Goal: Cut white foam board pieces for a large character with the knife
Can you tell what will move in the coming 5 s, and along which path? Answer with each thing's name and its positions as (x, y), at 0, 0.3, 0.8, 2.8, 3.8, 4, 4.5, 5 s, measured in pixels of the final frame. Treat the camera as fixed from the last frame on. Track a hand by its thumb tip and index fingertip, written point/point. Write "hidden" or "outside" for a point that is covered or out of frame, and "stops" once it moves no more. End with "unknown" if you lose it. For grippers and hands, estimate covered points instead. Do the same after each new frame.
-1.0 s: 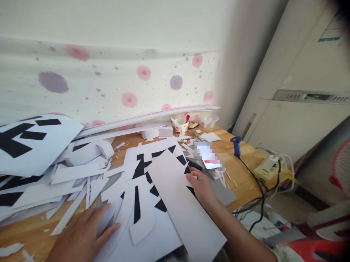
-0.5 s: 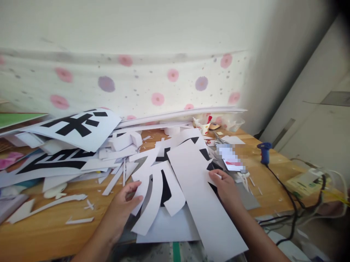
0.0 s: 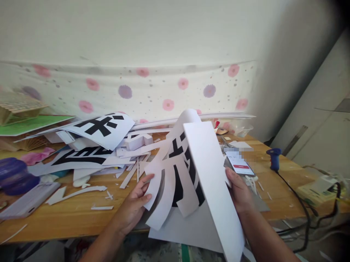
long white foam board with notched edge: (213, 186) (226, 169) (190, 159) (177, 166) (168, 191) (168, 191) (170, 186) (170, 181)
printed character sheet with foam character cutout: (176, 182) (180, 166) (138, 143) hidden (114, 130) stops
black utility knife: (220, 168) (220, 168) (220, 168) (220, 168) (220, 168) (211, 162) (201, 167) (206, 164)
left hand: (154, 193)/(153, 176) (149, 180)/(148, 166) (117, 144)/(115, 136) unknown
right hand: (223, 169)/(221, 172) (221, 156)/(214, 156) (198, 148)/(199, 149) (185, 159)/(187, 159) (208, 167)/(205, 161) (210, 163)/(208, 158) (191, 156)/(189, 155) (197, 153)/(194, 148)

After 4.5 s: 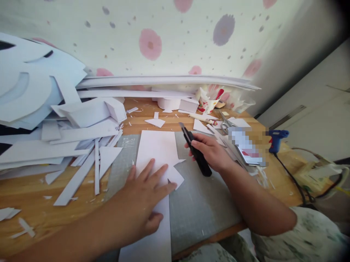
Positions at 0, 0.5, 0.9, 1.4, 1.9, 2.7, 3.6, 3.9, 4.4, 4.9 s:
long white foam board with notched edge: (154, 186) (155, 178) (157, 173) (162, 173) stops
black utility knife: (197, 153) (210, 146) (227, 139) (229, 143) (241, 200) (228, 222) outside (275, 254) (218, 197) (217, 199)
left hand: (154, 215)/(176, 187) (154, 213)/(180, 201) (155, 204)/(174, 179) (151, 202)/(166, 182) (144, 195)/(164, 183) (156, 188)/(170, 182) (156, 185)/(169, 181) (155, 187)/(166, 180) (155, 189)/(163, 185) (155, 188)/(163, 184)
right hand: (190, 142)/(185, 139) (200, 137)/(194, 129) (203, 138)/(203, 131) (206, 135)/(199, 131) (201, 187)/(199, 179) (194, 195)/(192, 189) (209, 222)/(201, 211) (218, 216)/(215, 202) (189, 191)/(184, 182) (188, 193)/(183, 184)

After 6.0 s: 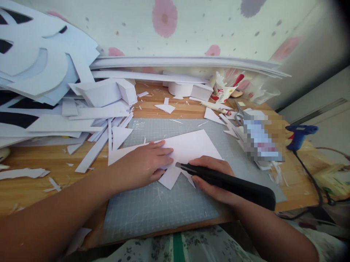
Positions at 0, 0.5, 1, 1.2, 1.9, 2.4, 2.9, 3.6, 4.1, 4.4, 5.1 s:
long white foam board with notched edge: (171, 155) (171, 155) (171, 155) (171, 155) (168, 126) (164, 118) (163, 130) (173, 137) (156, 128) (144, 123) (154, 129)
black utility knife: (227, 183) (227, 184) (239, 199) (271, 196) (255, 197) (255, 197) (255, 197) (255, 197) (255, 197) (255, 197) (233, 137)
small triangular foam offcut: hidden hidden hidden hidden hidden (193, 114) (199, 121) (193, 135) (207, 127) (191, 118) (191, 118)
left hand: (162, 169)/(169, 167) (162, 169)/(169, 167) (159, 168)/(169, 164) (159, 167)/(171, 156) (152, 143)/(155, 120) (151, 143)/(150, 106) (153, 156)/(155, 109) (169, 192)/(166, 125) (135, 169)/(159, 113) (129, 162)/(152, 108) (150, 161)/(157, 116)
right hand: (194, 176)/(190, 168) (193, 177)/(189, 168) (203, 187)/(196, 178) (221, 183)/(218, 172) (213, 153)/(204, 145) (192, 132)/(184, 131) (197, 136)/(188, 134) (187, 140)/(180, 140) (199, 138)/(194, 144) (216, 156)/(212, 146) (217, 147)/(217, 128)

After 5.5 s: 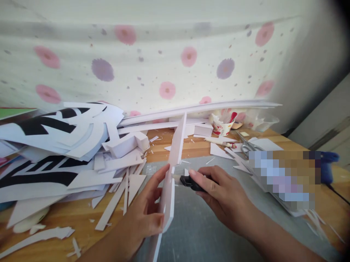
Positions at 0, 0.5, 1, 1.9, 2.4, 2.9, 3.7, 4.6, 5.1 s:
long white foam board with notched edge: (171, 182) (175, 185) (176, 185) (170, 183) (191, 177) (195, 180) (196, 183) (192, 176) (192, 177)
black utility knife: (196, 183) (196, 183) (199, 184) (211, 193) (184, 215) (186, 221) (187, 219) (185, 221) (184, 222)
left hand: (169, 217)/(169, 170) (175, 228)/(168, 170) (176, 234)/(170, 172) (165, 235)/(170, 168) (167, 247)/(168, 171) (165, 255)/(170, 176) (164, 243)/(171, 177) (158, 230)/(165, 171) unknown
right hand: (200, 186)/(187, 171) (202, 190)/(191, 173) (205, 189)/(193, 174) (214, 202)/(195, 179) (218, 220)/(200, 222) (215, 228)/(187, 215) (202, 220)/(199, 224) (211, 224)/(195, 220) (208, 243)/(182, 237)

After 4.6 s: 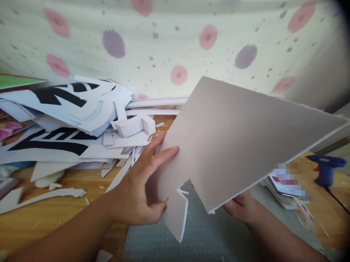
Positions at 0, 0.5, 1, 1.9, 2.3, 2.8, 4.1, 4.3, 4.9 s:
long white foam board with notched edge: (200, 156) (199, 157) (199, 157) (200, 159) (202, 162) (204, 164) (172, 150) (167, 163) (177, 169)
black utility knife: (191, 191) (191, 191) (191, 190) (192, 187) (191, 189) (195, 195) (201, 180) (213, 172) (235, 161)
right hand: (215, 196)/(199, 193) (212, 209)/(186, 204) (211, 203)/(188, 198) (212, 201)/(194, 201) (211, 198)/(189, 199) (209, 202)/(189, 200) (184, 184)/(181, 179) (195, 179)/(195, 180) (210, 161)/(213, 156)

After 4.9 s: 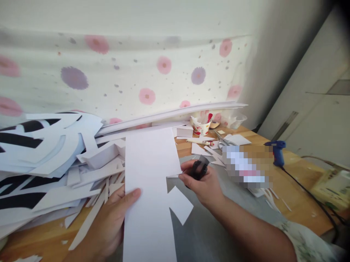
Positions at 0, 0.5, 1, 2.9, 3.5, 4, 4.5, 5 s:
long white foam board with notched edge: (150, 193) (152, 194) (146, 195) (119, 261) (152, 222) (152, 224) (144, 234) (145, 227)
black utility knife: (199, 170) (199, 172) (192, 178) (218, 179) (223, 195) (249, 202) (239, 209) (229, 215)
left hand: (146, 190)/(144, 181) (150, 192)/(148, 186) (143, 192)/(142, 185) (147, 214)/(142, 212) (176, 233)/(173, 193) (178, 238)/(173, 196) outside/(172, 220) outside/(159, 218)
right hand: (178, 176)/(181, 169) (178, 177)/(187, 177) (193, 186)/(189, 179) (205, 163)/(204, 167) (219, 195)/(218, 171) (258, 191)/(218, 178) unknown

